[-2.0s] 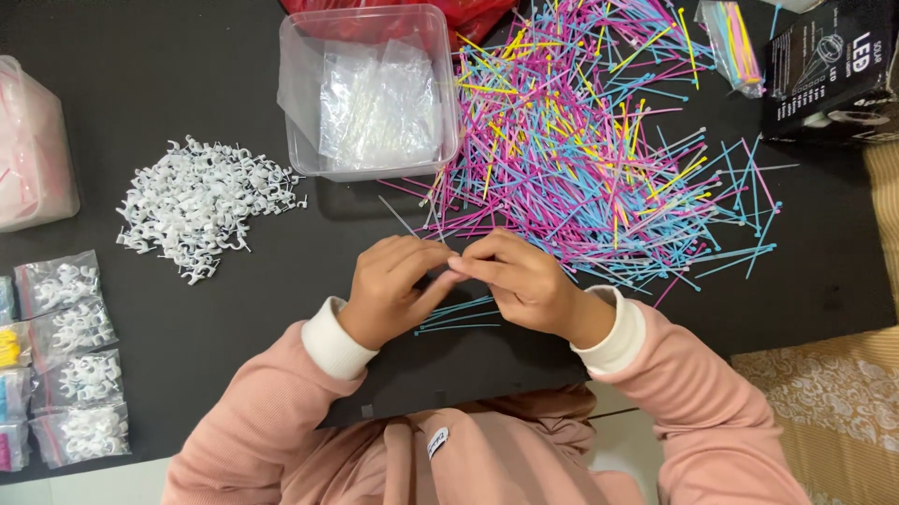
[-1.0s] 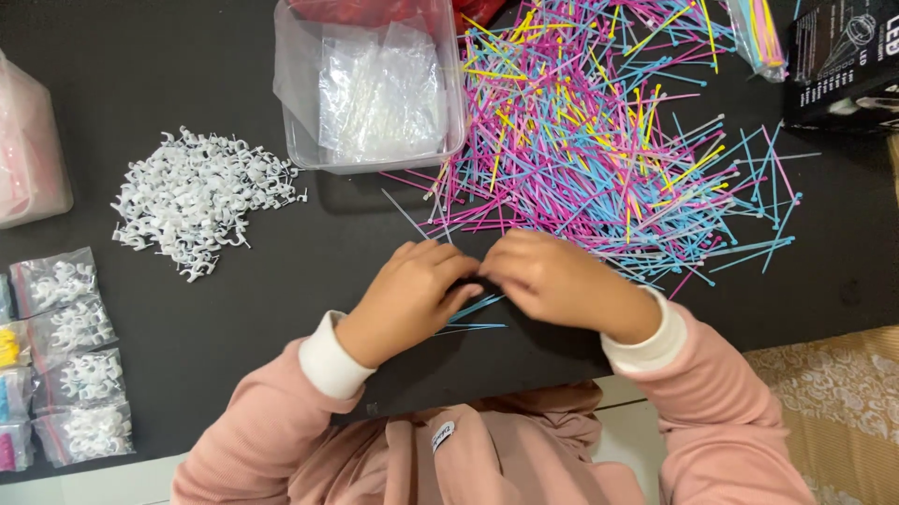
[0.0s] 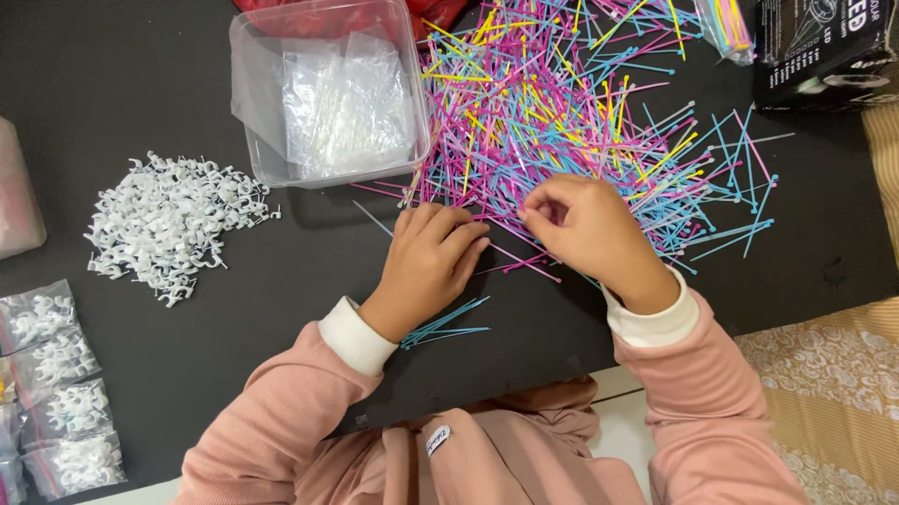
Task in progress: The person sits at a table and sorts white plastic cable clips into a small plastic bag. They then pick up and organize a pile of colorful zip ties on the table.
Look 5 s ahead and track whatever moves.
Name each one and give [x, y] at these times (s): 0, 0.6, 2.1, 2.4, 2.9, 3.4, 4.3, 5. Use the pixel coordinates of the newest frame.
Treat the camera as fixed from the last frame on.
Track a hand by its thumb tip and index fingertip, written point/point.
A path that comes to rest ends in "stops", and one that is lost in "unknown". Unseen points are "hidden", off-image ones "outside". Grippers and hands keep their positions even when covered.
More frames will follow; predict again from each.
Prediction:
blue zip tie: hidden hidden hidden hidden [463, 247] [433, 290] hidden hidden
left hand: [484, 239]/[485, 227] [456, 227]/[465, 199] [494, 262]/[496, 223] [482, 231]/[486, 213] [463, 249]/[468, 243] [416, 296]/[404, 299] [481, 241]/[490, 223] [487, 241]/[484, 216]
right hand: [526, 217]/[526, 214] [512, 192]/[505, 194] [529, 215]/[533, 204] [520, 199]/[519, 198] [472, 267]/[477, 207] [456, 285]/[449, 287] [526, 196]/[532, 184] [503, 210]/[505, 208]

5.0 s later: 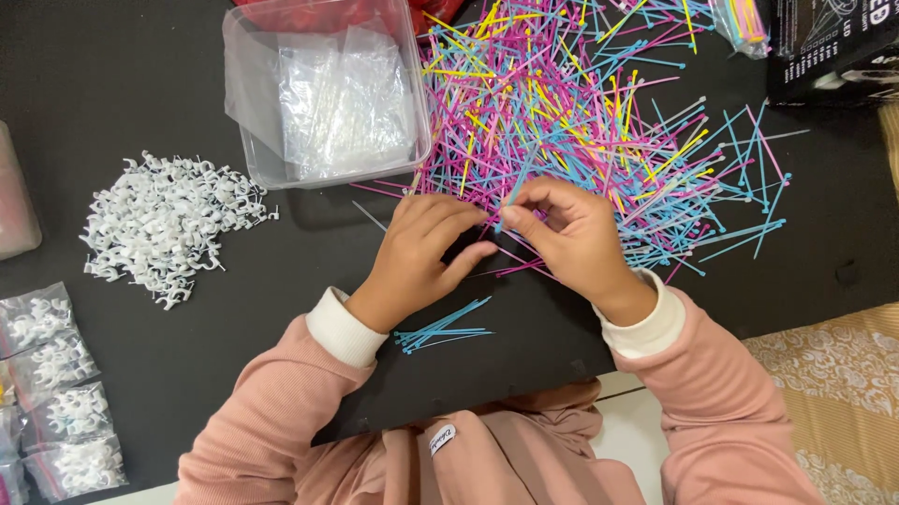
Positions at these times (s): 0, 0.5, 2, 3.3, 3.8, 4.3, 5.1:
blue zip tie: [515, 192] [495, 199] hidden hidden hidden hidden hidden
left hand: [490, 242]/[487, 216] [452, 227]/[452, 223] [476, 260]/[483, 221] [476, 260]/[481, 222] [480, 245]/[471, 196] [478, 243]/[473, 191] [470, 236]/[473, 192]
right hand: [506, 210]/[508, 208] [492, 217]/[492, 216] [510, 175]/[504, 176] [498, 215]/[495, 210] [494, 205]/[504, 205] [501, 201]/[508, 201] [572, 161]/[576, 164]

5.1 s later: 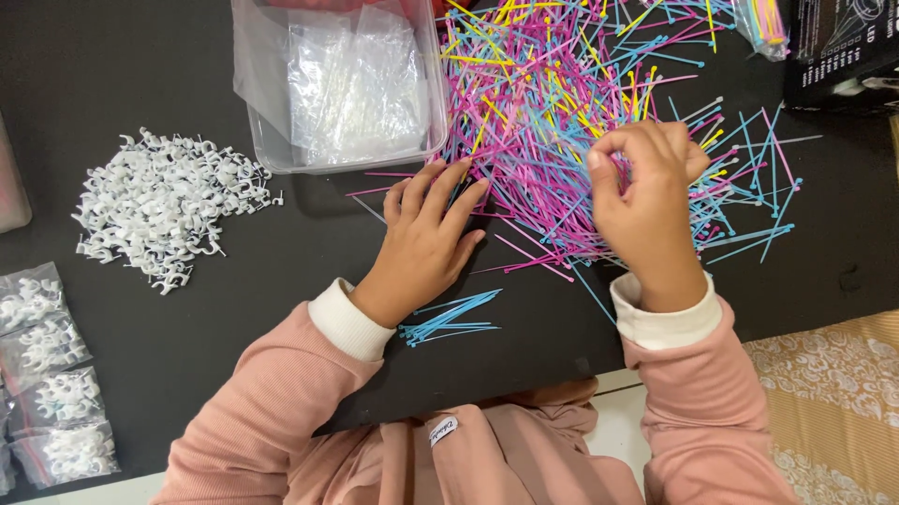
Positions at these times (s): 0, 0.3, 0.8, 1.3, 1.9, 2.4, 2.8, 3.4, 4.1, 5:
blue zip tie: [569, 140] [520, 168] [489, 183] [451, 274] hidden hidden hidden hidden hidden hidden
blue zip tie: hidden hidden hidden hidden hidden hidden hidden [504, 164] [489, 237] [469, 252]
left hand: [480, 228]/[487, 182] [481, 224]/[478, 174] [458, 208]/[448, 203] [419, 285]/[414, 284] [421, 292]/[416, 301] [480, 232]/[483, 217] [474, 220]/[478, 202] [451, 202]/[459, 186] [451, 205]/[461, 202] [447, 255]/[451, 249]
right hand: [591, 155]/[595, 158] [553, 175]/[555, 178] [531, 184]/[533, 186] [470, 263]/[481, 266] [464, 298]/[469, 295] [493, 230]/[495, 227] [502, 200]/[513, 196] [524, 196]/[536, 197] [513, 234]/[514, 231] [488, 248]/[491, 252]

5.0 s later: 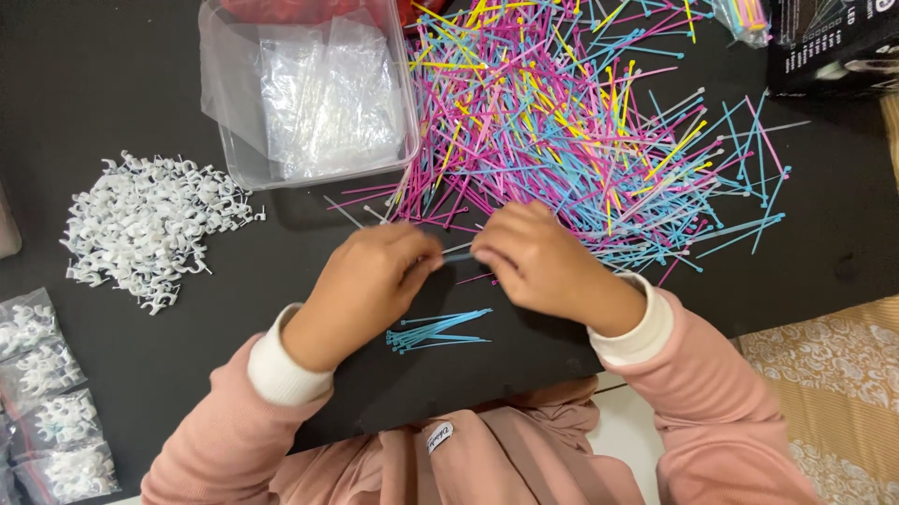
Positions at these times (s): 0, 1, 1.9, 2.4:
blue zip tie: hidden [480, 179] [448, 297] hidden
left hand: [433, 261]/[437, 255] [450, 218]/[458, 196] [431, 302]/[427, 308] [459, 271]/[450, 262]
right hand: [474, 252]/[477, 256] [503, 173]/[505, 173] [460, 295]/[466, 294] [521, 205]/[524, 216]

